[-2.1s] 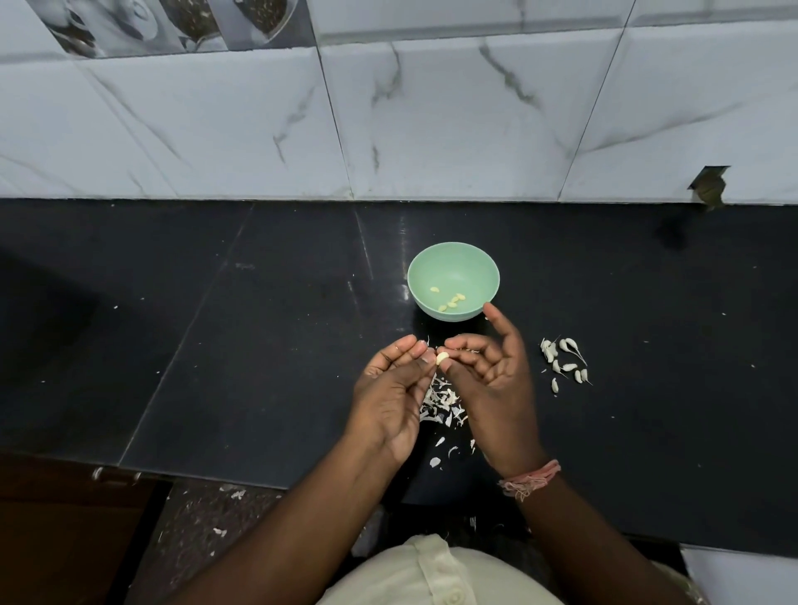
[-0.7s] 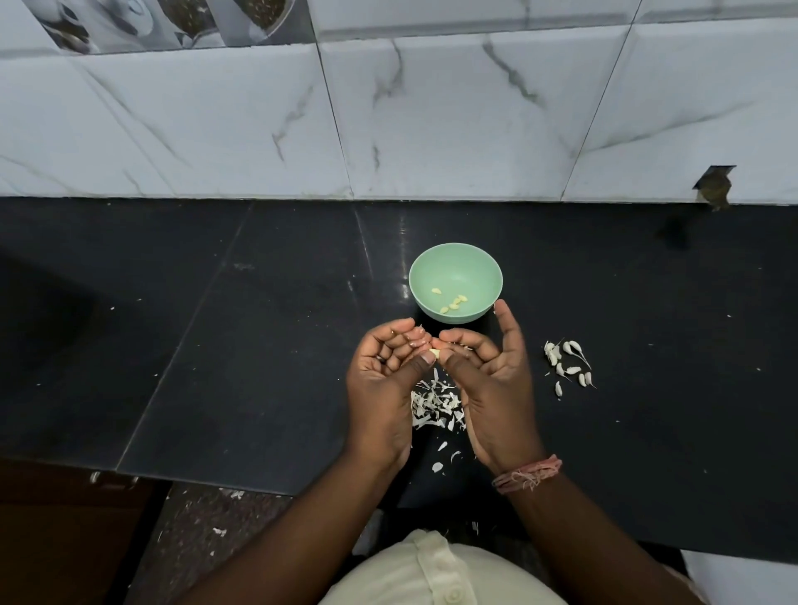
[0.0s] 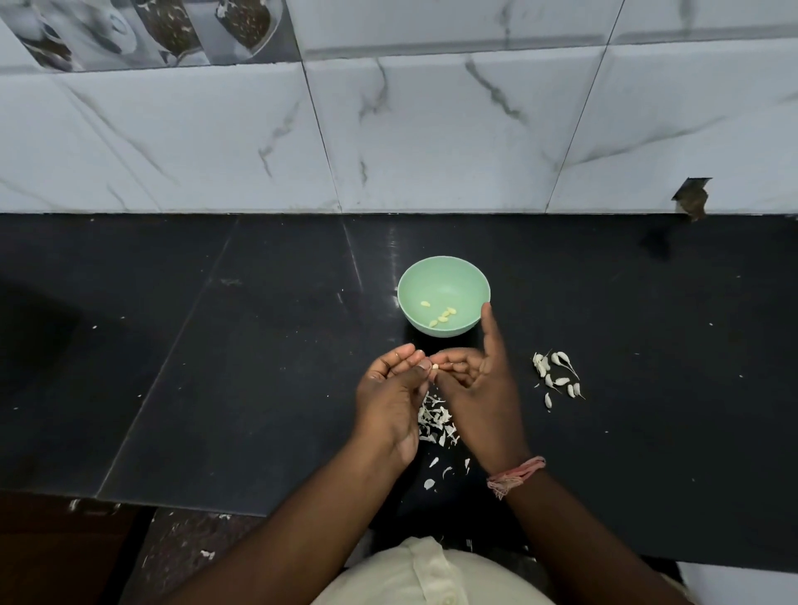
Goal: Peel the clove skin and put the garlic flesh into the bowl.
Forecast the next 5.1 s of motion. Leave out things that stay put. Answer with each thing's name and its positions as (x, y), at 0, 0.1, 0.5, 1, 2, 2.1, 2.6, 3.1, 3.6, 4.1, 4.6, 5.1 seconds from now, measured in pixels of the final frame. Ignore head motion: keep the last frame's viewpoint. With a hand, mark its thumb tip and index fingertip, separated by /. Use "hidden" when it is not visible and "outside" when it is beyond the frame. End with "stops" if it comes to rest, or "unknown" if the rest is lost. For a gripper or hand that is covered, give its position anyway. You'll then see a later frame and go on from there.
small peeled garlic clove: (435, 367) (438, 361) (462, 315) (438, 311) stops
garlic clove with papery skin: (540, 365) (540, 365) (540, 365) (540, 365) (540, 365) (536, 368) (515, 383) (493, 398) hidden hidden hidden (474, 400)
left hand: (428, 369)/(415, 350) (425, 365)/(420, 346) (416, 357)/(415, 338) (398, 350)/(422, 345) (443, 357)/(482, 369) (446, 362)/(477, 375) (474, 395)/(490, 397) (460, 408)/(470, 402) (456, 406)/(466, 399) (462, 400)/(470, 395) (474, 404)/(484, 396) (451, 405)/(459, 397)
right hand: (432, 371)/(485, 303) (434, 363)/(486, 301) (464, 311)/(489, 276) (435, 378)/(412, 348) (477, 376)/(480, 353) (524, 374)/(522, 365) (550, 369)/(545, 367) (493, 403)/(484, 396) (483, 406)/(475, 396) (477, 407)/(474, 419) (484, 402)/(483, 417) (478, 398)/(471, 395)

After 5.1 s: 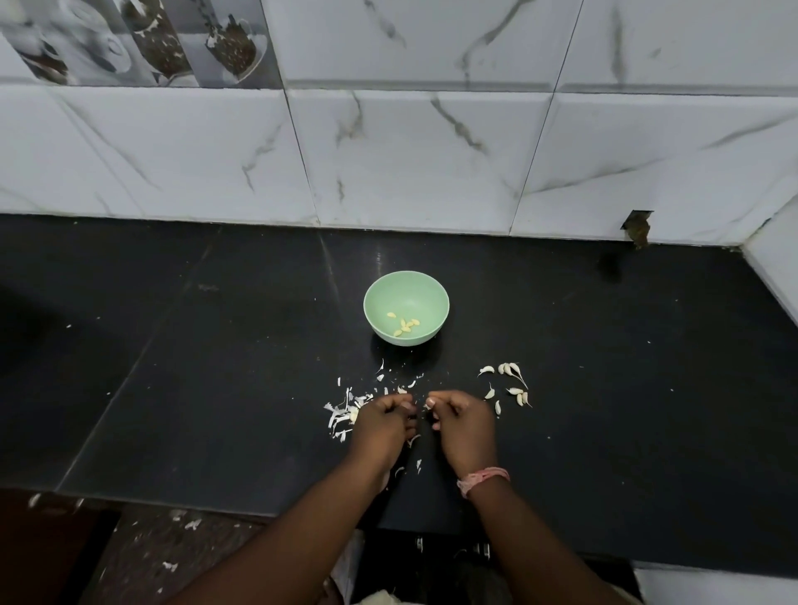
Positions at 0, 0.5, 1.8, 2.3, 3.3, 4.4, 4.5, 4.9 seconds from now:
garlic clove with papery skin: (428, 404) (429, 402) (395, 397) (399, 395) (406, 387) stops
left hand: (406, 409)/(415, 401) (425, 408)/(429, 402) (397, 406)/(403, 390) (402, 406)/(400, 390) (402, 391)/(406, 382) (396, 390)/(410, 394) (396, 393)/(409, 402) (395, 381)/(404, 374)
right hand: (432, 403)/(424, 399) (432, 398)/(437, 394) (400, 394)/(405, 403) (408, 394)/(407, 402) (417, 390)/(412, 389) (414, 392)/(403, 390) (414, 393)/(404, 392) (414, 386)/(403, 386)

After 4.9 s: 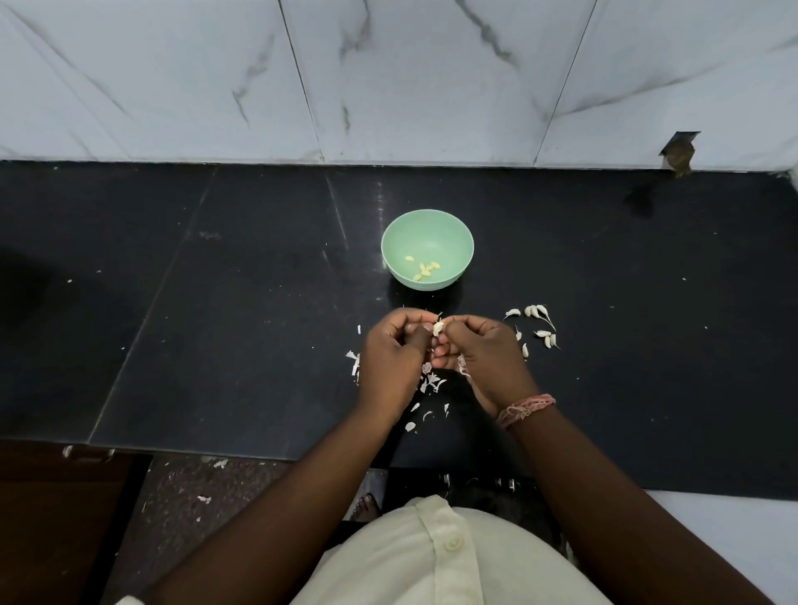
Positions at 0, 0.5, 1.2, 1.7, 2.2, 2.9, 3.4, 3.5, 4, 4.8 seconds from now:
garlic clove with papery skin: (438, 328) (442, 325) (437, 333) (430, 341) (423, 339) (430, 345) (437, 338) stops
left hand: (424, 328)/(434, 320) (434, 330)/(445, 325) (428, 340)/(436, 330) (424, 342)/(426, 338) (423, 347)/(423, 340) (427, 349)/(434, 343) (437, 345)/(443, 333) (436, 346)/(443, 335) (425, 335)/(435, 329) (427, 331)/(432, 326)
right hand: (444, 332)/(433, 333) (447, 333)/(437, 335) (443, 338)/(432, 344) (439, 346)/(429, 354) (454, 326)/(456, 338) (442, 342)/(437, 352) (445, 338)/(443, 346) (449, 334)/(445, 339) (458, 332)/(448, 324) (439, 337)/(436, 333)

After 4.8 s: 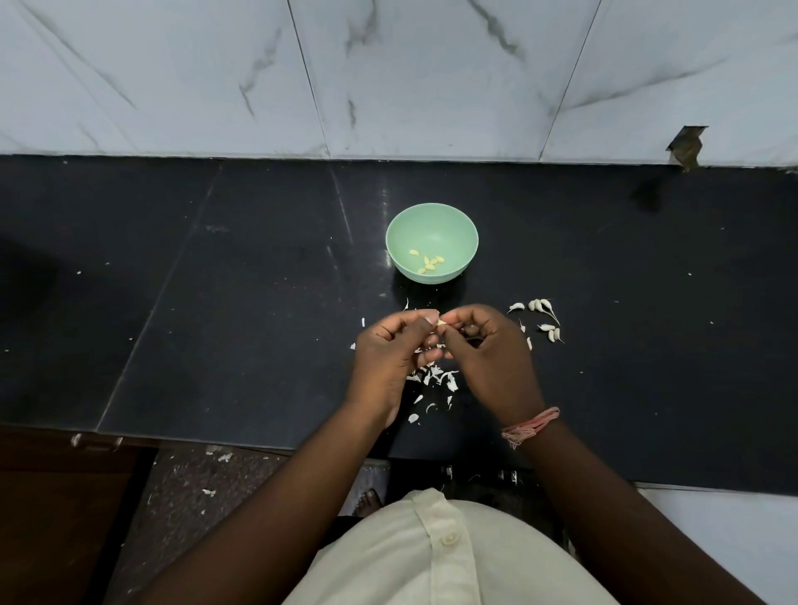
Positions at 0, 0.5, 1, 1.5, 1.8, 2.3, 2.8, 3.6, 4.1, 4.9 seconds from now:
left hand: (431, 321)/(436, 317) (426, 325)/(426, 316) (422, 330)/(430, 326) (425, 325)/(435, 311) (425, 328)/(428, 320) (427, 329)/(434, 327) (426, 325)/(431, 322) (426, 333)/(435, 332) (440, 344)/(440, 337) (429, 334)/(429, 326)
right hand: (443, 328)/(440, 324) (441, 324)/(434, 322) (432, 327)/(433, 323) (443, 314)/(440, 311) (439, 324)/(436, 318) (443, 324)/(438, 324) (439, 322)/(432, 314) (453, 331)/(456, 318) (447, 343)/(453, 326) (439, 331)/(455, 327)

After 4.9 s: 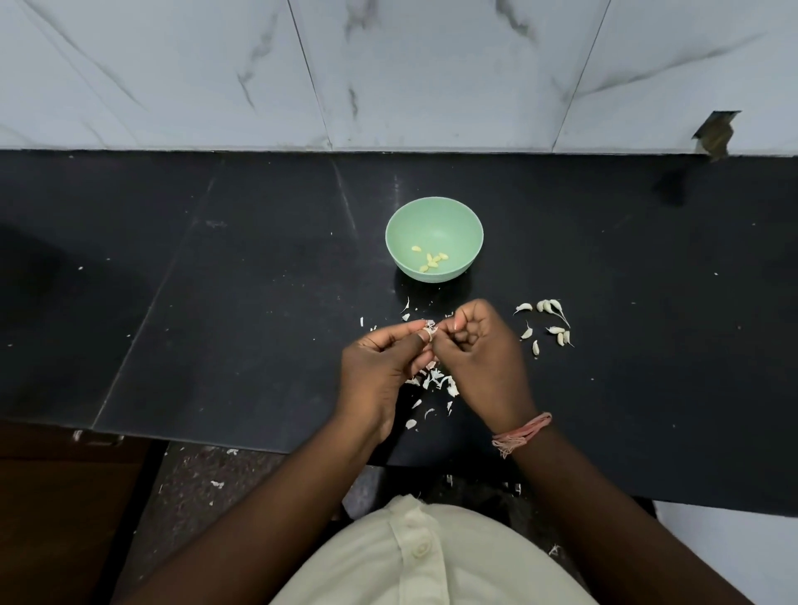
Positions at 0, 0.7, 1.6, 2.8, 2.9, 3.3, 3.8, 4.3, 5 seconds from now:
garlic clove with papery skin: (430, 331) (433, 330) (429, 329) (425, 340) (421, 338) (422, 333) (423, 336) (411, 336) (413, 340)
left hand: (426, 337)/(426, 329) (431, 340)/(434, 332) (421, 329)/(427, 317) (416, 338)/(419, 321) (413, 339)/(416, 321) (415, 338)/(411, 316) (424, 343)/(420, 326) (404, 338)/(402, 313) (406, 346)/(397, 316)
right hand: (436, 334)/(453, 330) (435, 339)/(458, 333) (447, 331)/(452, 324) (438, 336)/(447, 320) (448, 332)/(446, 321) (451, 333)/(459, 335) (426, 335)/(419, 325) (453, 318)/(450, 310) (440, 348)/(441, 336)

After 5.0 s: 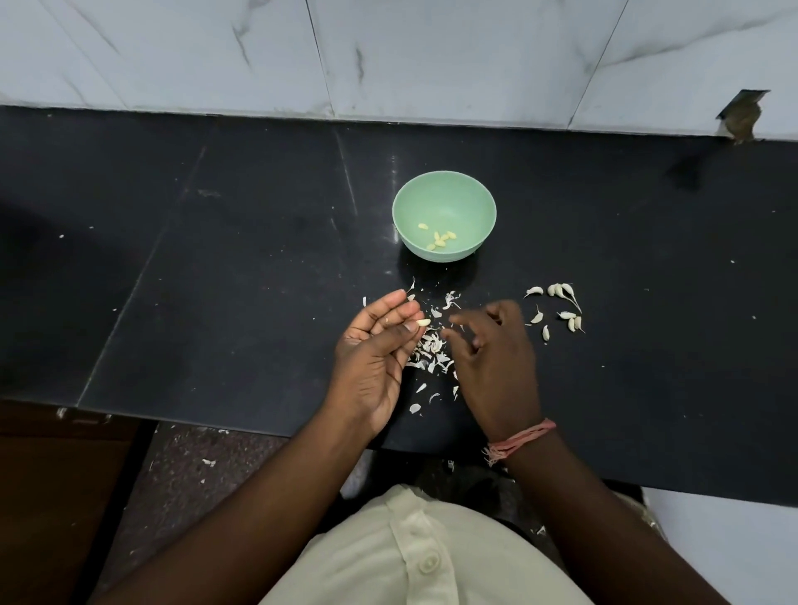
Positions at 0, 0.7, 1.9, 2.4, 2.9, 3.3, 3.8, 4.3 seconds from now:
left hand: (415, 328)/(406, 296) (413, 330)/(409, 300) (421, 335)/(428, 320) (418, 328)/(422, 327) (423, 327)/(429, 324) (417, 326)/(415, 315) (422, 327)/(417, 311) (420, 325)/(422, 306)
right hand: (450, 332)/(451, 319) (430, 335)/(430, 326) (442, 328)/(434, 327) (446, 330)/(430, 329) (446, 317)/(436, 328) (431, 324)/(424, 319) (437, 320)/(428, 314) (445, 319)/(429, 319)

